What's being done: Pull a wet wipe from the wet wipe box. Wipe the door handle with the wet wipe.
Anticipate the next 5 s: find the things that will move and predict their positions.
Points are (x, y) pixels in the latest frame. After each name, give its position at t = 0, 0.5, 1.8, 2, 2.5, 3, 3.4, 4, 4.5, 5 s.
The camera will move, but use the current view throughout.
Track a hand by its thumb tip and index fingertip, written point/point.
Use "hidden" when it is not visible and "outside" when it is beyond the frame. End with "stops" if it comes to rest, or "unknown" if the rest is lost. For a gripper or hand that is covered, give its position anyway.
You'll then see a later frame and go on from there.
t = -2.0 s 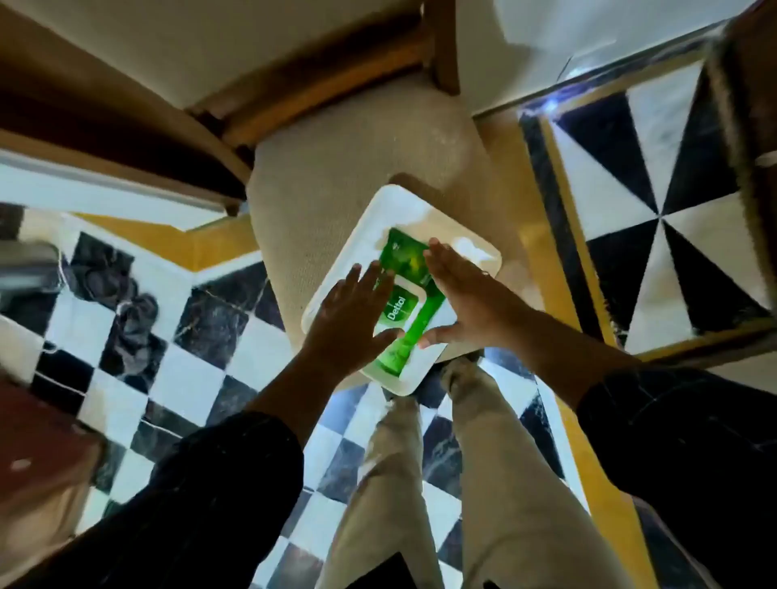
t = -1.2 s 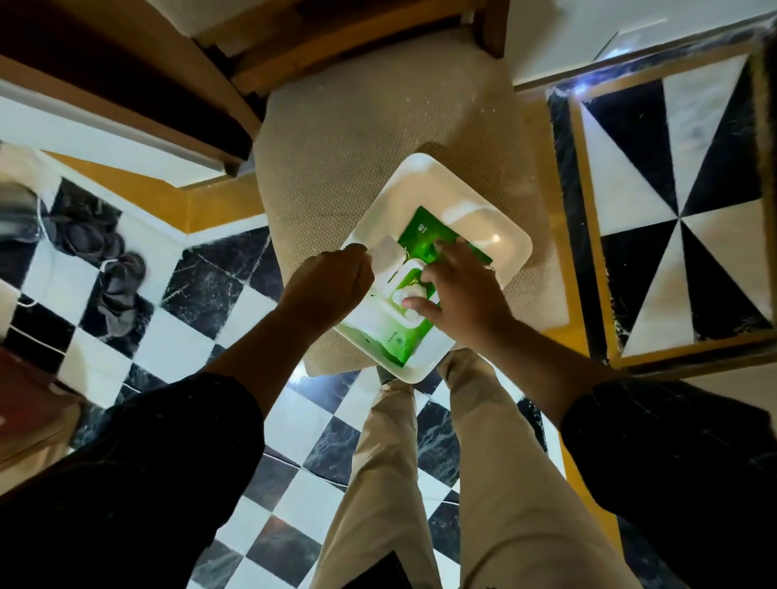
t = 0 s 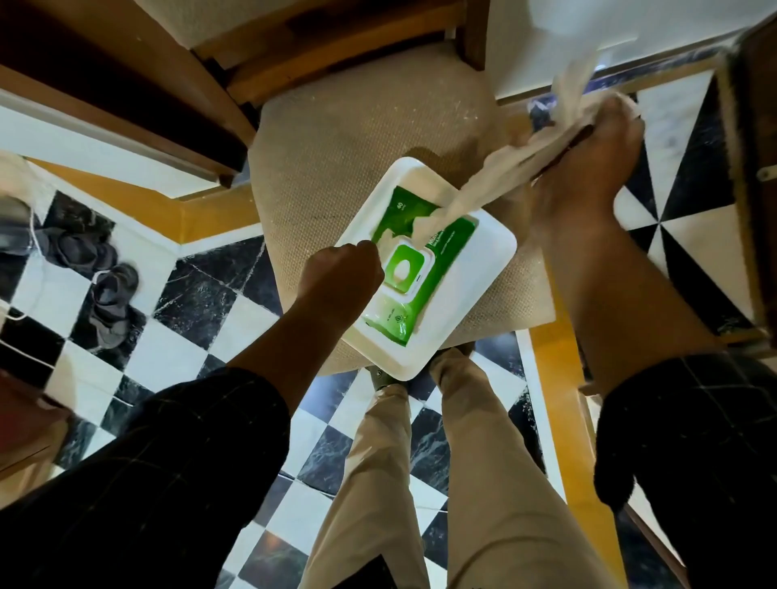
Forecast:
white wet wipe: (532, 155) (527, 199) hidden hidden hidden hidden hidden hidden hidden hidden
left hand: (367, 262)/(356, 274) (393, 307)/(387, 279) unknown
right hand: (594, 113)/(577, 118) (569, 162)/(563, 154) unknown

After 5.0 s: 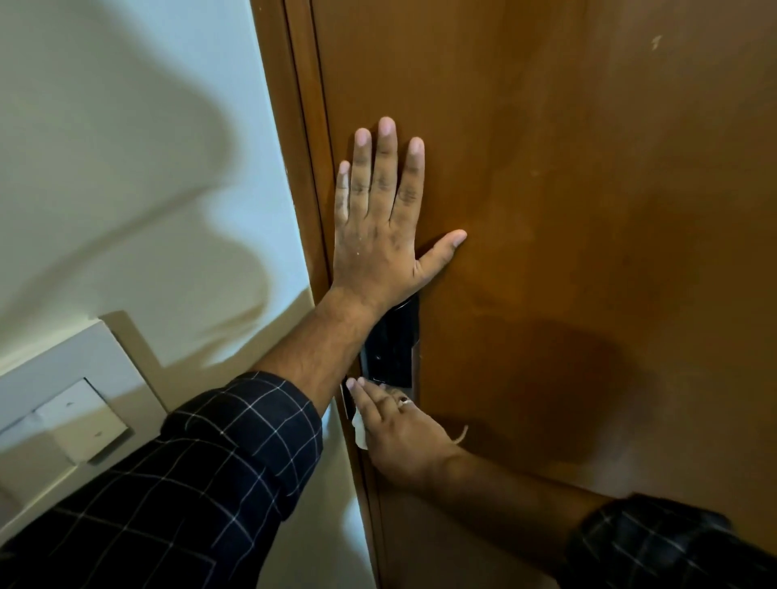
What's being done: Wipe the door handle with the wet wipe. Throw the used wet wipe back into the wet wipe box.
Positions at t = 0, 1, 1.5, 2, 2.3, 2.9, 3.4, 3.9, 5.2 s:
white wet wipe: (362, 429) (383, 445) (440, 459) (447, 435) (415, 452) (458, 442) (384, 466) (451, 428) outside
left hand: (459, 216)/(407, 139) (460, 219)/(410, 138) (460, 216)/(409, 135) (459, 218)/(408, 139) (460, 217)/(409, 138) (459, 217)/(410, 137) (458, 221)/(411, 138) (455, 229)/(412, 147) outside
right hand: (374, 427)/(357, 385) (422, 453)/(389, 418) (466, 474)/(438, 423) (366, 434)/(349, 394) (454, 465)/(423, 429) (463, 480)/(433, 445) (375, 443)/(353, 402) (487, 476)/(459, 431) outside

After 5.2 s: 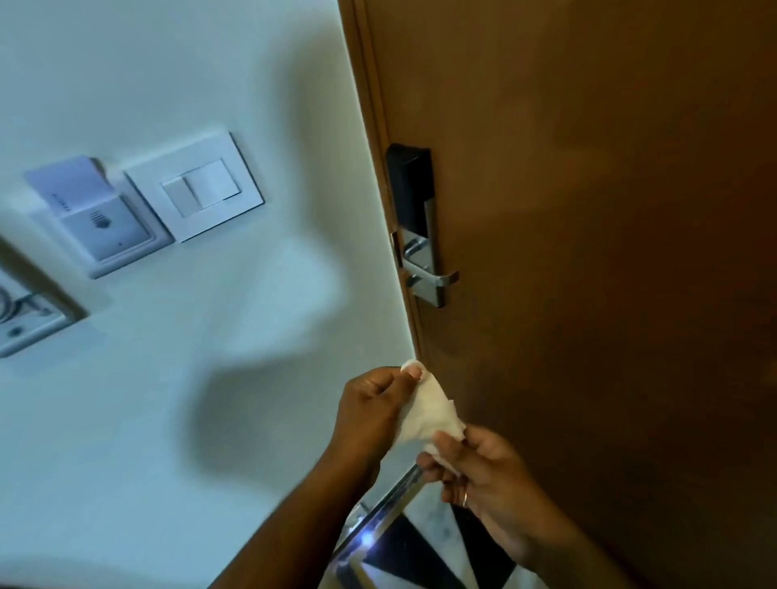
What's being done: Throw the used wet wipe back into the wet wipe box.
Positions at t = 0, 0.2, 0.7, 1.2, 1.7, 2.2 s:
white wet wipe: (429, 413) (389, 465) outside outside outside outside
left hand: (417, 360)/(429, 379) (371, 433)/(372, 460) outside outside outside outside
right hand: (433, 433)/(420, 437) (402, 455)/(397, 475) outside outside outside outside

